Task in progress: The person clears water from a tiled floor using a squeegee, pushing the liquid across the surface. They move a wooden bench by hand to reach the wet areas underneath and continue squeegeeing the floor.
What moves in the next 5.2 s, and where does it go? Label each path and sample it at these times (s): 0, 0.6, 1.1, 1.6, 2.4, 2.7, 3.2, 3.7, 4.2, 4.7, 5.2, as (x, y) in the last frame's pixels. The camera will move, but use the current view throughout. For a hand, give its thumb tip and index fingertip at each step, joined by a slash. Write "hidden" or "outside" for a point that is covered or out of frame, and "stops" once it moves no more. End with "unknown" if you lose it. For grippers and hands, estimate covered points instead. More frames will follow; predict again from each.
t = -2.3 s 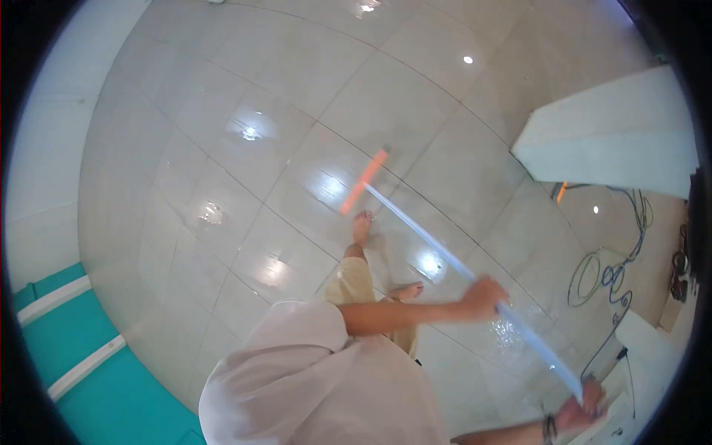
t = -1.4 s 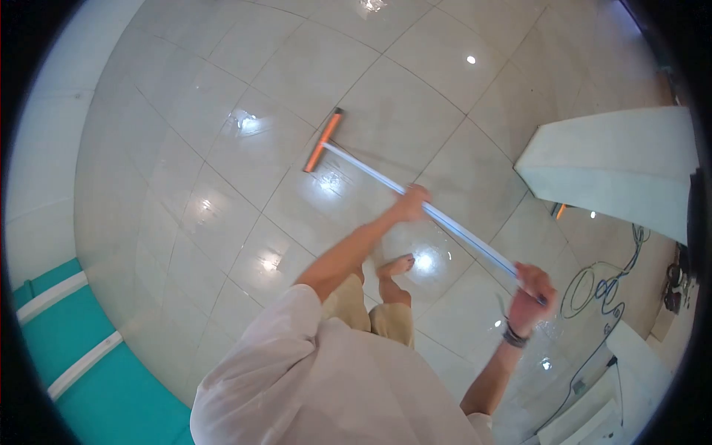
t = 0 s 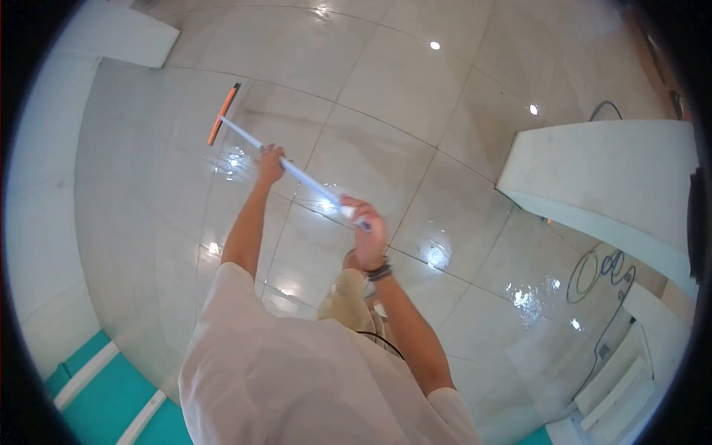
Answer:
orange floor squeegee with silver handle: (267, 152) (458, 264) (522, 344) (440, 106) (521, 240) (547, 307) (552, 162) (468, 32) (546, 129) (538, 190) (488, 151)
left hand: (295, 160)/(288, 153) (480, 298)/(480, 286) (524, 366)/(529, 358) (451, 142)/(454, 138) (511, 269)/(512, 261) (533, 321)/(535, 314) (542, 204)/(543, 191) (458, 61)/(453, 54) (527, 168)/(531, 165) (514, 219)/(518, 216) (462, 165)/(464, 163)
right hand: (375, 213)/(360, 218) (565, 390)/(553, 394) outside (588, 241)/(579, 236) (597, 368)/(588, 371) (606, 402)/(596, 405) (652, 314)/(655, 288) (546, 99)/(541, 99) (601, 254)/(595, 254) (576, 306)/(571, 305) (527, 259)/(522, 254)

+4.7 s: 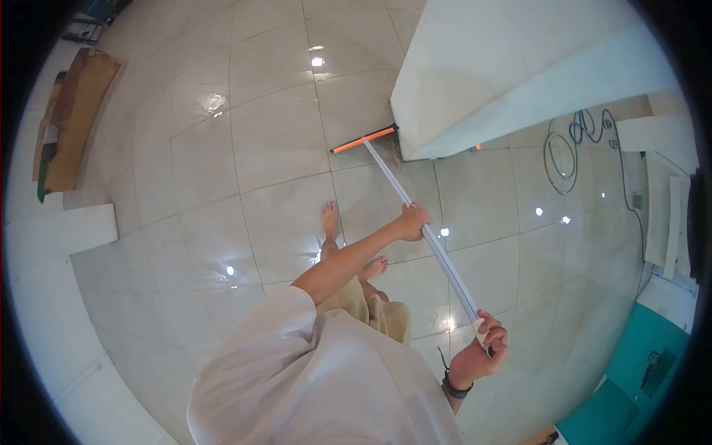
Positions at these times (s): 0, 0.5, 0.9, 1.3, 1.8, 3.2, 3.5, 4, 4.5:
orange floor squeegee with silver handle: (407, 202) (329, 206) (429, 261) (523, 289) (456, 254) (509, 263) (549, 279) (535, 360) (466, 394)
left hand: (420, 230)/(422, 224) (341, 212)/(339, 210) (439, 265)/(438, 259) (537, 297)/(538, 291) (481, 261)/(481, 253) (511, 259)/(508, 252) (555, 272)/(551, 266) (546, 322)/(543, 317) (477, 358)/(459, 354)
right hand: (496, 337)/(488, 339) (427, 293)/(419, 289) (533, 321)/(528, 323) (605, 349)/(601, 353) (598, 309)/(592, 312) (595, 315)/(590, 321) (618, 330)/(613, 334) (600, 414)/(592, 405) (512, 420)/(493, 410)

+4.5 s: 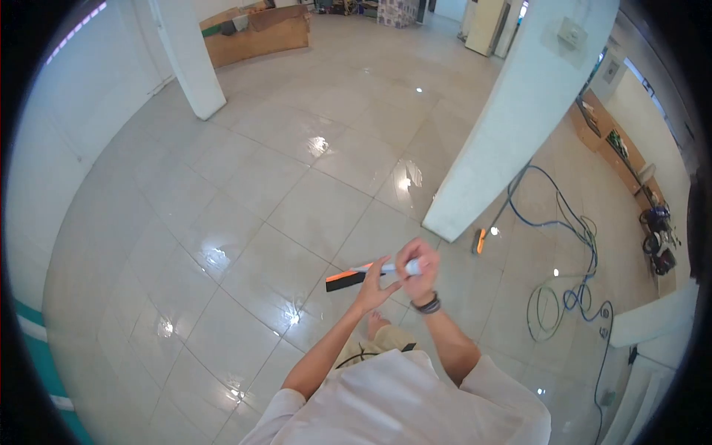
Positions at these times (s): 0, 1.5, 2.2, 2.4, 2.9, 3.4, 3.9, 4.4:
orange floor squeegee with silver handle: (376, 269) (363, 154) (367, 228) (386, 245) (439, 349) (489, 433) (443, 396) (376, 342)
left hand: (401, 283)/(389, 256) (314, 385)/(313, 386) (322, 408)/(322, 406) (325, 434)/(322, 431) outside outside outside outside
right hand: (433, 254)/(408, 256) (419, 141)/(394, 165) (384, 248)/(385, 256) (407, 265)/(410, 278) (474, 392)/(476, 397) outside outside (416, 371)/(427, 370)

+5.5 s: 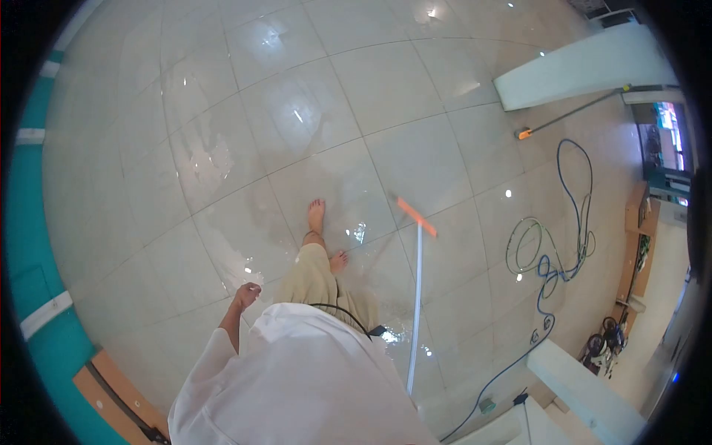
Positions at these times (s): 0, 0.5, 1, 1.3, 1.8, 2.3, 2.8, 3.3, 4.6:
orange floor squeegee with silver handle: (418, 295) (406, 83) (398, 234) (390, 320) (384, 327) (332, 164) (352, 320) (355, 384) (255, 259)
left hand: (258, 286)/(259, 286) (210, 285)/(212, 285) (260, 345)/(261, 343) (252, 345)/(253, 342) (246, 347)/(247, 346) (201, 359)/(203, 358) (254, 392)/(254, 391) (239, 380)/(239, 377) (229, 398)/(232, 396)
right hand: (405, 394)/(400, 403) (420, 126)/(421, 142) (407, 309)/(410, 317) (389, 408)/(392, 413) (380, 419)/(381, 422) (350, 220)/(360, 230) (363, 387)/(368, 390) outside (288, 320)/(299, 322)

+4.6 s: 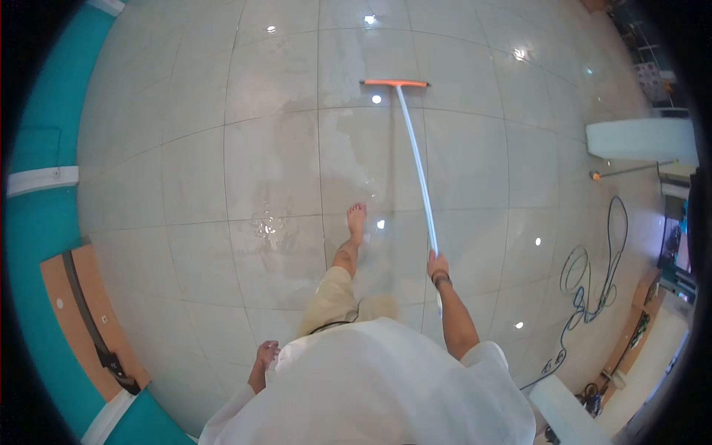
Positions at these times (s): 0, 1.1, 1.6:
orange floor squeegee with silver handle: (419, 167) (396, 372) (368, 163)
left hand: (277, 341)/(279, 340) (254, 368)/(256, 367) (237, 396)/(240, 394)
right hand: (432, 246)/(435, 254) outside (379, 211)/(383, 224)

